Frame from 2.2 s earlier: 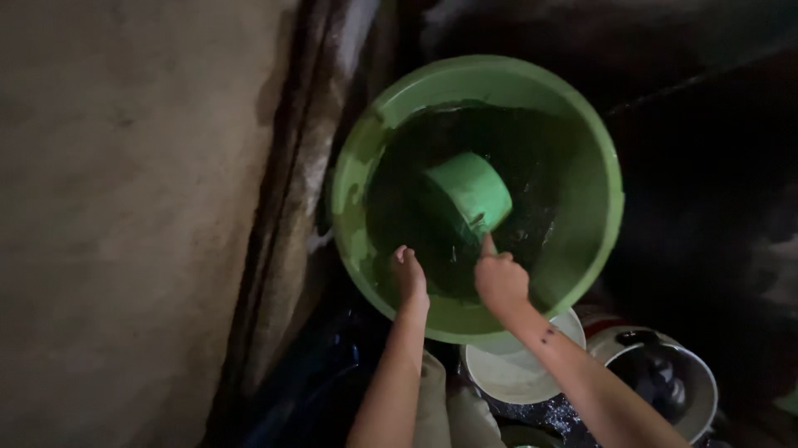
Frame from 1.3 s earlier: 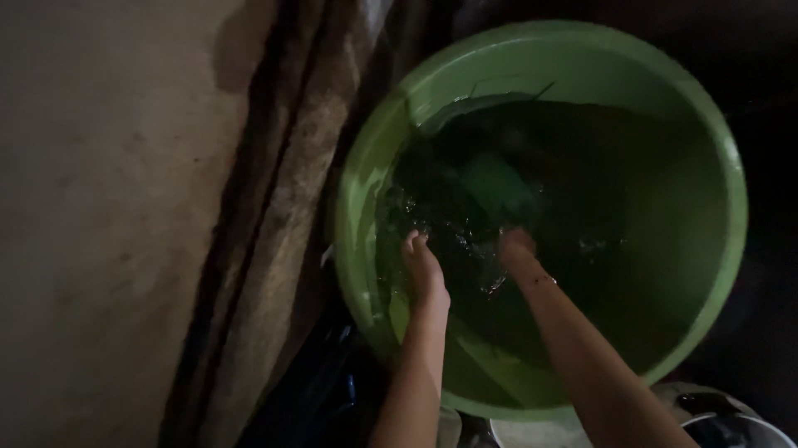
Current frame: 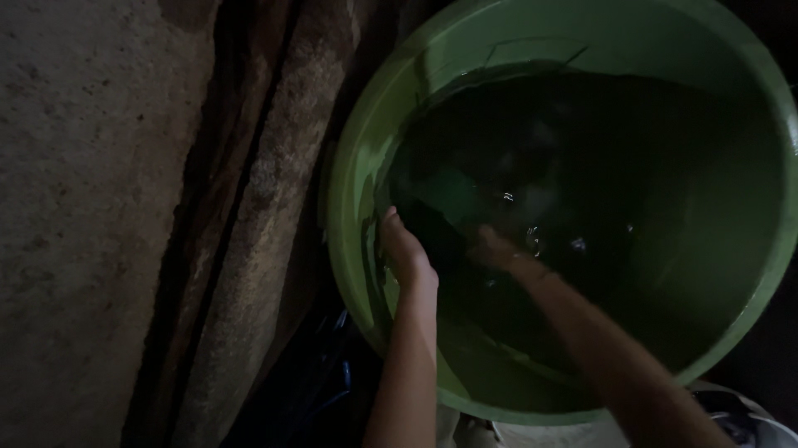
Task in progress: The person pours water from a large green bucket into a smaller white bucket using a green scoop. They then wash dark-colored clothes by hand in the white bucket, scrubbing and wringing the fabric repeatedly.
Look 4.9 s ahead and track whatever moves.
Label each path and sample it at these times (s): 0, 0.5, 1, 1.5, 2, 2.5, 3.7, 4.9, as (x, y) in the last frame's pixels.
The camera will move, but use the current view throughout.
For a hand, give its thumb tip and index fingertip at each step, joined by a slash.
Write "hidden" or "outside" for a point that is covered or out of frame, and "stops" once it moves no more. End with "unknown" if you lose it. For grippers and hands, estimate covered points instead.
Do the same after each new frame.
green plastic scoop: (439, 209) (441, 222) (434, 211) (436, 195) (495, 141) stops
left hand: (389, 212)/(391, 206) (404, 224)/(378, 219) (418, 234)/(401, 218) (451, 270)/(445, 244) (560, 297)/(574, 268) unknown
right hand: (474, 252)/(474, 236) (515, 227)/(506, 217) (521, 244)/(509, 216) (504, 272)/(505, 252) (664, 303)/(622, 236) outside outside outside

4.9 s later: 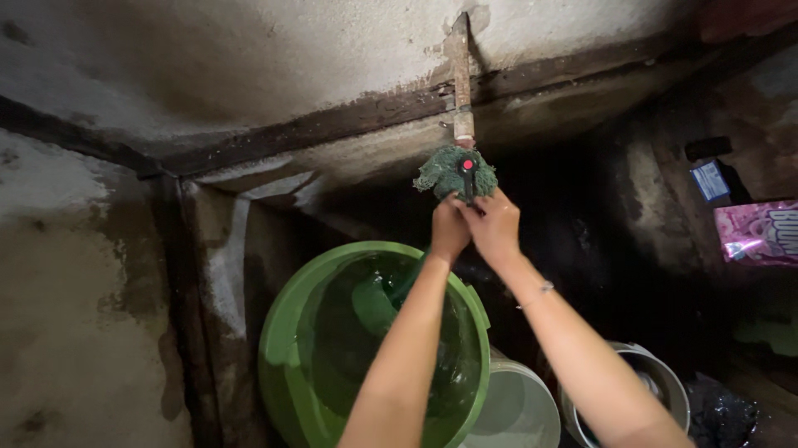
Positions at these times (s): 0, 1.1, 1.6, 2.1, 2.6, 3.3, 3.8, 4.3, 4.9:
green hose: (411, 276) (404, 243) (414, 222) stops
left hand: (474, 203)/(474, 196) (465, 204)/(432, 186) (437, 293)/(455, 273) (507, 412)/(523, 377) outside/(577, 424) outside outside outside outside
right hand: (458, 203)/(470, 202) (496, 263)/(498, 245) (536, 313)/(497, 292) outside/(577, 421) outside outside outside outside outside

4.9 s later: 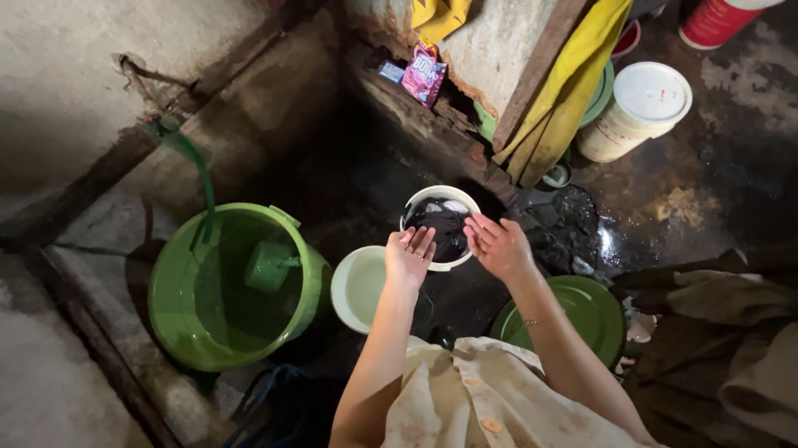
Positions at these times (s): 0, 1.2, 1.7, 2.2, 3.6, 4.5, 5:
dark garment: (441, 230) (441, 230) (441, 230) (441, 230) (485, 211) (494, 202) (478, 205)
left hand: (403, 232)/(412, 231) (393, 232)/(399, 231) (390, 250)/(398, 247) (397, 264)/(410, 263) (467, 218)/(460, 203) (469, 212)/(448, 191) (432, 205)/(434, 207)
right hand: (502, 222)/(476, 217) (489, 225)/(469, 222) (491, 245)/(472, 241) (495, 255)/(483, 257) (499, 192)/(492, 199) (517, 197)/(514, 188) (521, 197)/(524, 192)

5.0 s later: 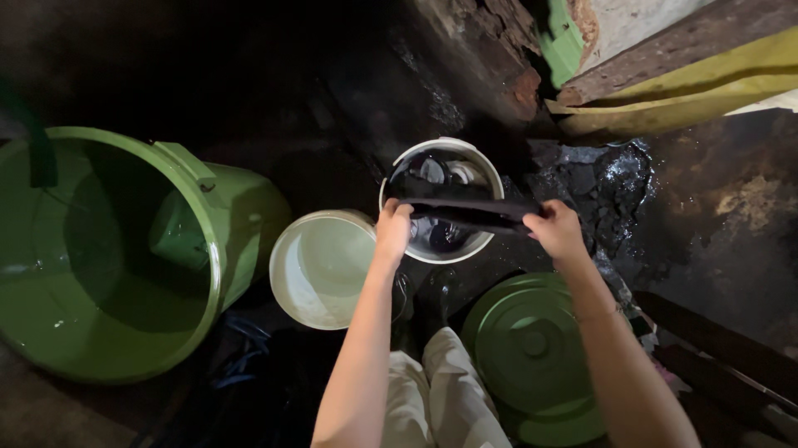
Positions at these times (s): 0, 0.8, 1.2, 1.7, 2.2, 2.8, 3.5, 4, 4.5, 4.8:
dark garment: (468, 214) (442, 214) (451, 226) (435, 228) (439, 218) (444, 186) (437, 222) (445, 190) (479, 167) (498, 196)
left hand: (406, 205)/(409, 204) (440, 226)/(441, 227) (444, 232)/(441, 232) (400, 241)/(401, 236) (418, 241)/(379, 186) (436, 215)/(384, 139) (422, 212)/(417, 201) (433, 201)/(418, 177) (426, 190)/(403, 148) (438, 191)/(432, 132)
right hand: (526, 217)/(531, 210) (444, 284)/(447, 231) (488, 225)/(492, 215) (481, 216)/(478, 212) (507, 224)/(519, 218) (497, 199)/(499, 179) (444, 218)/(456, 191) (459, 195)/(462, 162) (533, 198)/(535, 148) (556, 216)/(558, 139)

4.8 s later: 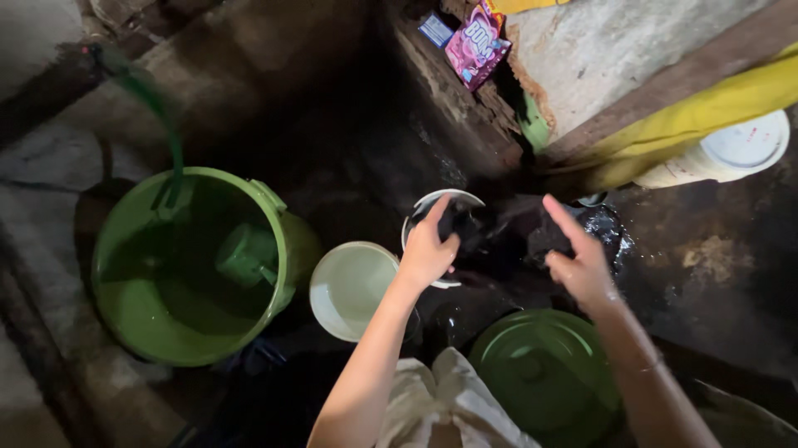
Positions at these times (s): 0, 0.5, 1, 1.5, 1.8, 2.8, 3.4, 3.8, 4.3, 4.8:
dark garment: (501, 243) (540, 215) (471, 233) (470, 283) (470, 272) (510, 210) (524, 225) (496, 209) (516, 231) (520, 236)
left hand: (454, 238)/(450, 193) (504, 216)/(500, 146) (468, 256)/(451, 216) (458, 274)/(454, 261) (456, 263)/(455, 249) (446, 234)/(473, 245) (525, 197)/(531, 205) (536, 198)/(523, 213) (485, 216)/(528, 220) (512, 213)/(524, 220)
right hand: (553, 261)/(550, 200) (577, 241)/(576, 163) (474, 258)/(482, 212) (472, 278)/(477, 253) (472, 266)/(477, 253) (531, 217)/(534, 196) (577, 281)/(587, 238) (524, 226)/(529, 186) (527, 263)/(542, 228) (538, 276)/(582, 226)

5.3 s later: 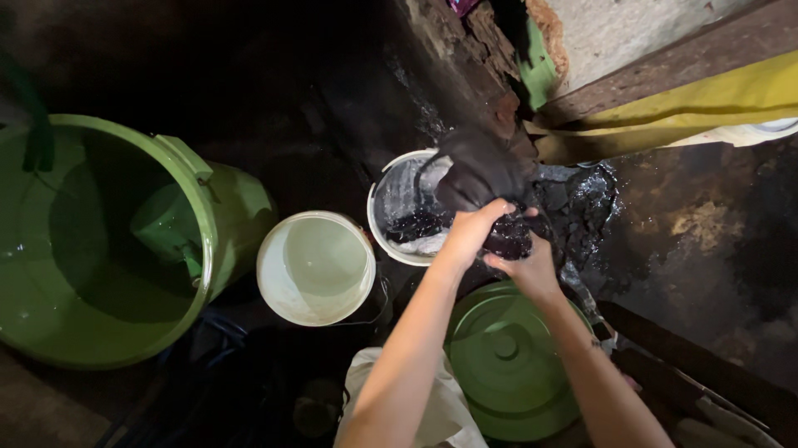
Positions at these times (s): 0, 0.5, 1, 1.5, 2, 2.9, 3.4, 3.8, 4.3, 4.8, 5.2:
dark garment: (493, 199) (496, 232) (485, 265) (472, 254) (500, 269) (468, 267) (474, 262) (463, 256) (500, 243) (494, 275) (468, 248)
left hand: (507, 206)/(517, 209) (501, 209)/(514, 222) (484, 262)/(497, 274) (493, 258)/(483, 252) (487, 251)/(514, 286) (468, 247)/(481, 264) (483, 280)/(482, 264) (446, 224)/(468, 261) (475, 220)/(457, 194) (582, 346)/(583, 343) (513, 294)/(527, 276)
right hand: (483, 256)/(495, 228) (552, 250)/(508, 249) (482, 212)/(474, 208) (473, 206)/(473, 198) (478, 210)/(475, 209) (480, 217)/(465, 212) (465, 254)/(464, 242) (461, 236)/(475, 218) (537, 233)/(538, 232) (465, 247)/(469, 251) (444, 216)/(451, 207)

